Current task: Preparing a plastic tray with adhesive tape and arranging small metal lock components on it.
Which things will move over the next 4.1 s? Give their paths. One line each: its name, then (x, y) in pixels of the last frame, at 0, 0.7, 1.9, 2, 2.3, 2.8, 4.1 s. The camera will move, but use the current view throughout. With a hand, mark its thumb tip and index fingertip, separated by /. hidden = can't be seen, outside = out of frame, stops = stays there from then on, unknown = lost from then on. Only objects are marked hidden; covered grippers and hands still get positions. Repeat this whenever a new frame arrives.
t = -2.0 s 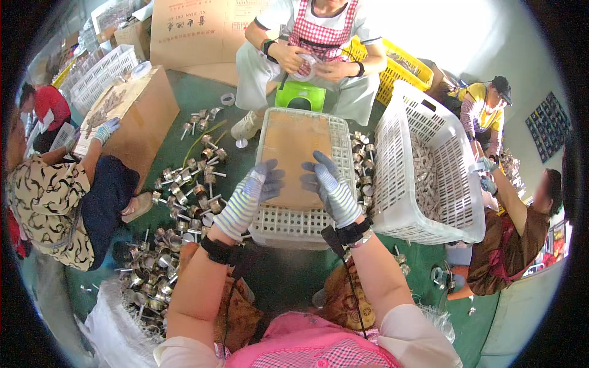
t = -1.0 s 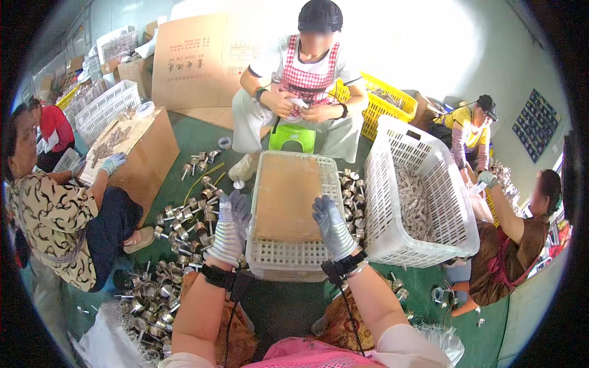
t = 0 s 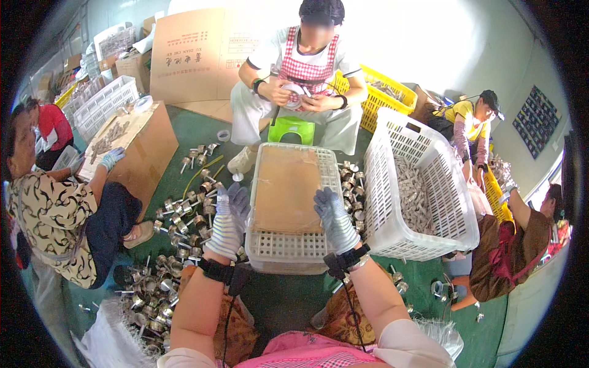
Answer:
striped work glove with gray fingers: (229, 219) (232, 219) (341, 260) (327, 253) (261, 237) (252, 266) (228, 243)
striped work glove with gray fingers: (335, 219) (335, 218) (365, 218) (356, 216) (311, 271) (295, 294) (333, 277)
left hand: (219, 189)/(238, 185) (222, 190)/(245, 186) (317, 247)/(314, 227) (324, 252)/(320, 232) (283, 246)/(287, 236) (260, 247)/(273, 243) (259, 257)/(267, 258)
right hand: (338, 195)/(325, 189) (337, 195)/(325, 188) (349, 198)/(348, 195) (340, 198)/(340, 196) (302, 241)/(290, 221) (285, 279)/(272, 265) (327, 288)/(321, 291)

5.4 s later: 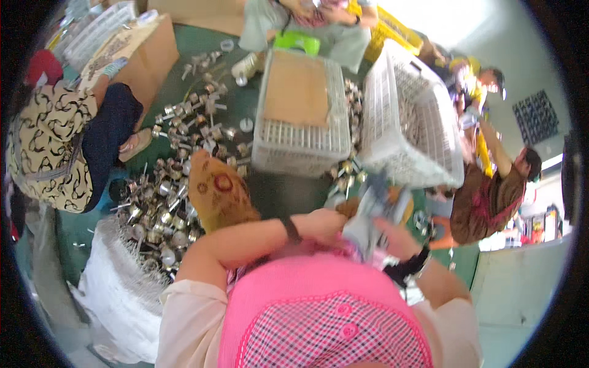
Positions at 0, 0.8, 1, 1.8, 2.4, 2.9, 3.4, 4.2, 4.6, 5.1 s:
white plastic crate with taped cardboard: (300, 109) (300, 109) (300, 109) (300, 109) (300, 109) (300, 109) (300, 109) (290, 100) (299, 105) (306, 107)
striped work glove with gray fingers: (363, 225) (388, 232) (384, 225) (337, 241) (341, 250) hidden hidden hidden hidden hidden
striped work glove with gray fingers: (391, 210) (417, 231) (413, 224) hidden hidden hidden hidden hidden hidden hidden
left hand: (339, 247)/(343, 238) (327, 228)/(332, 222) (336, 251)/(336, 246) (337, 234)/(338, 231) (335, 248)/(356, 244) (333, 249)/(335, 232) (318, 165)/(314, 158) (281, 159)/(289, 168) (286, 172)/(294, 182) (226, 126)/(225, 140)
right hand: (372, 238)/(368, 223) (401, 233)/(400, 225) (397, 229)/(394, 221) (337, 246)/(338, 244) (346, 259)/(336, 243) (329, 240)/(334, 230) (321, 104)/(323, 75) (299, 52)/(305, 57) (322, 46)/(329, 45) (373, 43)/(376, 51)

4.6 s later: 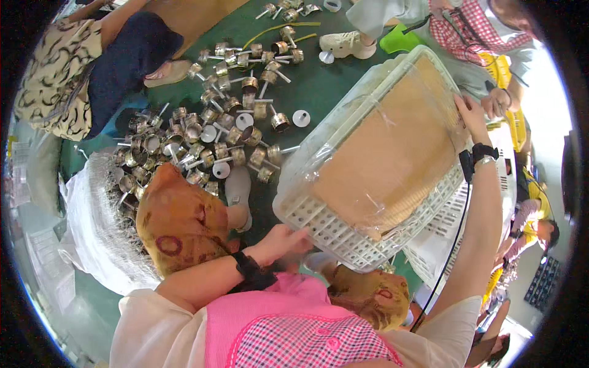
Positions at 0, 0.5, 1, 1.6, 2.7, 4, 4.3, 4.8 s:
white plastic crate with taped cardboard: (377, 161) (384, 226) (369, 194) (376, 180) (349, 136) (370, 151) (370, 144) (370, 144)
left hand: (306, 230)/(309, 238) (247, 172)/(243, 178) outside (363, 48)/(360, 42) (303, 139)/(296, 122) (341, 185)/(347, 158) (375, 238)/(386, 218) (340, 212)/(353, 194)
right hand: (454, 96)/(460, 97) (512, 161)/(504, 166) (401, 250)/(397, 239) (365, 278)/(376, 274) (379, 215)/(391, 212) (377, 232)/(398, 232) (304, 247)/(308, 243) (278, 263)/(280, 260)

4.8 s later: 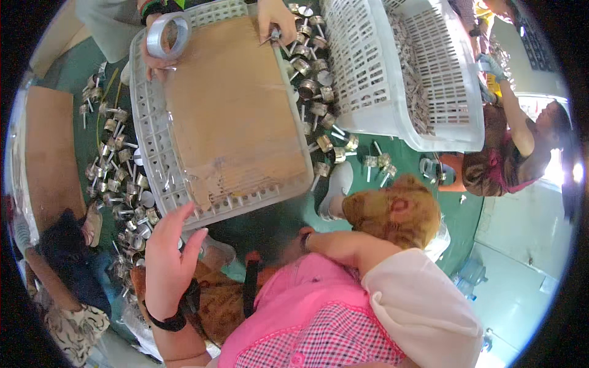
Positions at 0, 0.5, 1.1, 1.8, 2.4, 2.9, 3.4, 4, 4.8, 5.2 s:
left hand: (200, 236)/(195, 209) (233, 223)/(224, 202) (252, 184)/(243, 148) (267, 162)/(258, 127) (270, 152)/(259, 114) (274, 108)/(262, 78) (274, 79)/(268, 50) (225, 79)/(192, 62) (203, 80)/(168, 66) (203, 87)/(176, 66)
right hand: (286, 250)/(288, 244) (264, 239)/(258, 226) (327, 190)/(317, 165) (331, 194)/(318, 170) (338, 191)/(329, 169) (323, 190)/(309, 166) (317, 194)/(301, 169) (312, 197)/(297, 172) (315, 196)/(306, 177) (311, 200)/(298, 176)

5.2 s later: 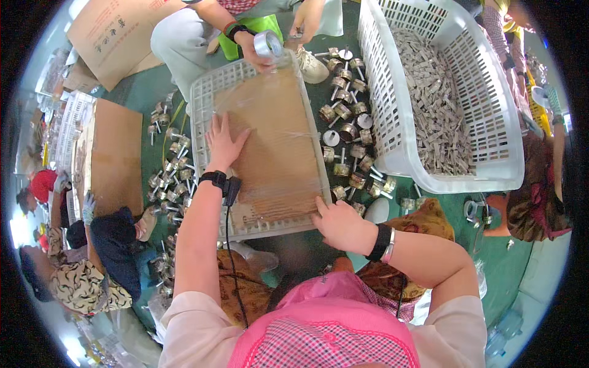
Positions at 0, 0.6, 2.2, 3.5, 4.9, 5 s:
right hand: (329, 236)/(319, 214) (313, 100)/(315, 91) (336, 69)/(343, 64) (307, 98)/(310, 94) (290, 96)/(304, 80) (296, 109)/(311, 88)

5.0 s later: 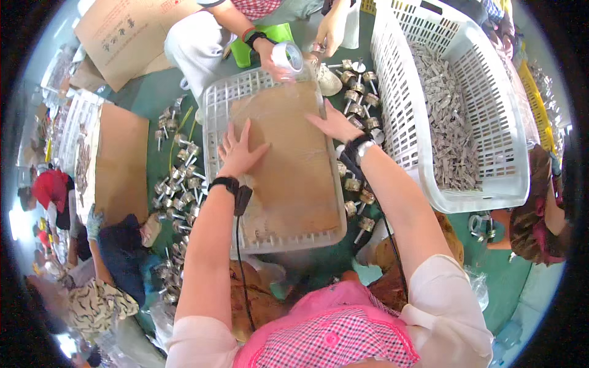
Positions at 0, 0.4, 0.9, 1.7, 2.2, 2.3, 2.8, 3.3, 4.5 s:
strip of clear adhesive tape: hidden hidden hidden (274, 86) (270, 89) (277, 91) (306, 137) (332, 230) (349, 228)
left hand: (269, 148)/(250, 121) (283, 157)/(268, 131) (287, 152)/(286, 142) (276, 89)/(277, 95) (274, 96)/(274, 101) (278, 100)/(277, 104) (309, 147)/(307, 149) (329, 237)/(332, 234) (346, 235)/(348, 230)
right hand: (310, 121)/(326, 100) (311, 197)/(313, 164) (347, 212)/(346, 177) (366, 220)/(363, 190) (365, 216)/(364, 188) (364, 218)/(362, 190) (363, 216)/(361, 190) (339, 230)/(332, 228) (354, 234)/(350, 232)

